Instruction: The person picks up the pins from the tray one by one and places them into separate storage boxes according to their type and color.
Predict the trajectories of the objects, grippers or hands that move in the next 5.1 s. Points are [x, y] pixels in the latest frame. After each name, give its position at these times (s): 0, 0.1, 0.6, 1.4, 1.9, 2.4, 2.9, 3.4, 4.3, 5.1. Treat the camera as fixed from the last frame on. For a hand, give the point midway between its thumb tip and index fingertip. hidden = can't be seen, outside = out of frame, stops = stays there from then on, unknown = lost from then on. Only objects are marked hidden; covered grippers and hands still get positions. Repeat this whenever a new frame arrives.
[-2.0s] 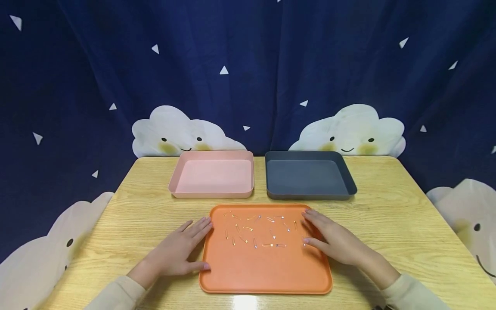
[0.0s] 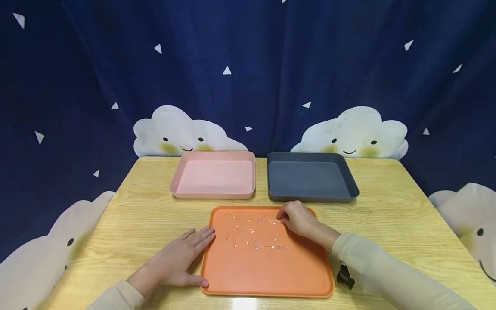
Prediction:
small silver safety pin: hidden hidden [276, 221] [277, 221] [279, 219] [282, 215] [290, 194] [299, 179] [300, 176] hidden
right hand: [283, 219] [283, 219] [281, 220] [281, 219] [281, 216] [282, 211] [291, 190] [300, 173] [301, 174] [302, 179]

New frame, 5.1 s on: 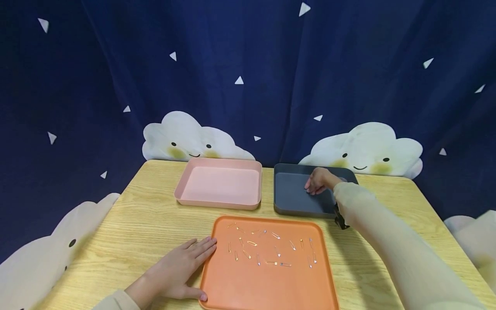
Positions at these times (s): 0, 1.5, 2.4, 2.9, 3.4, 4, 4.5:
silver safety pin: [292, 246] [292, 246] hidden hidden [286, 242] [284, 236] [285, 228]
right hand: [309, 192] [302, 238] [295, 245] [297, 244] [289, 242] [287, 233] [287, 226]

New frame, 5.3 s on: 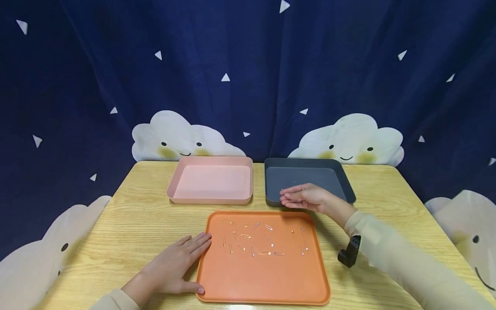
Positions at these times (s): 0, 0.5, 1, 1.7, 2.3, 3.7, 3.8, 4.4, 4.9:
silver safety pin: [282, 196] [293, 180] [300, 167] [303, 179] stops
right hand: [285, 195] [297, 178] [304, 168] [308, 181] [306, 176] [303, 230] stops

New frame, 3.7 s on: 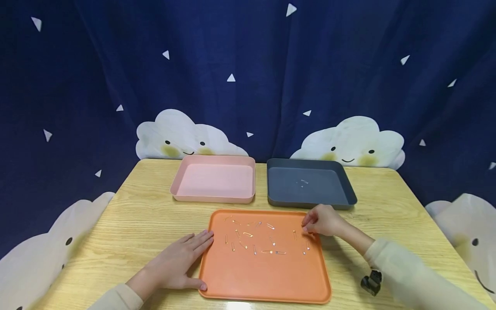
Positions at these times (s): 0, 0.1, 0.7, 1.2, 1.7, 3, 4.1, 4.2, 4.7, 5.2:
silver safety pin: hidden hidden hidden hidden [302, 228] [294, 225] [299, 192] [300, 189] [304, 176] [306, 169]
right hand: [305, 229] [304, 230] [306, 229] [306, 228] [305, 228] [294, 220] [299, 192] [300, 188] [304, 175] [305, 168]

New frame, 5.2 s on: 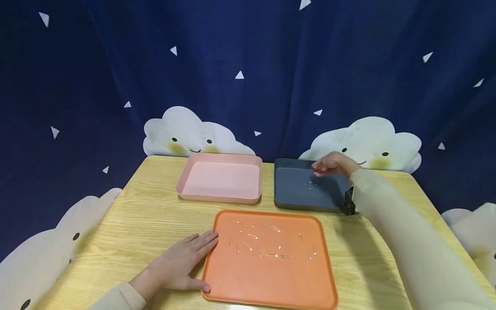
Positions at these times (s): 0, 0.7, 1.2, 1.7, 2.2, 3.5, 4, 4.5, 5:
silver safety pin: [315, 171] [317, 178] [315, 179] stops
silver safety pin: [314, 251] [314, 251] [314, 251] [314, 251] hidden hidden [310, 240] [308, 236] [307, 230]
right hand: [314, 170] [320, 178] [317, 176] [305, 199] [310, 241] [316, 241] [313, 241] [311, 237] [310, 230]

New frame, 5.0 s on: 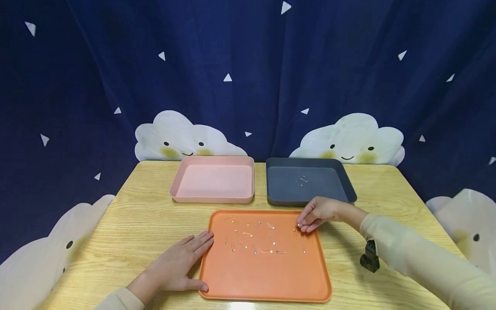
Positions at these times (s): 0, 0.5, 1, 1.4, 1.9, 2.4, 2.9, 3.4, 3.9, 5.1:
silver safety pin: [299, 225] [302, 213] [306, 198] [310, 184] [309, 170] [310, 173] [313, 179] stops
right hand: [302, 224] [304, 213] [309, 197] [311, 184] [311, 171] [312, 172] [315, 180] [318, 174] [306, 183] [304, 248]

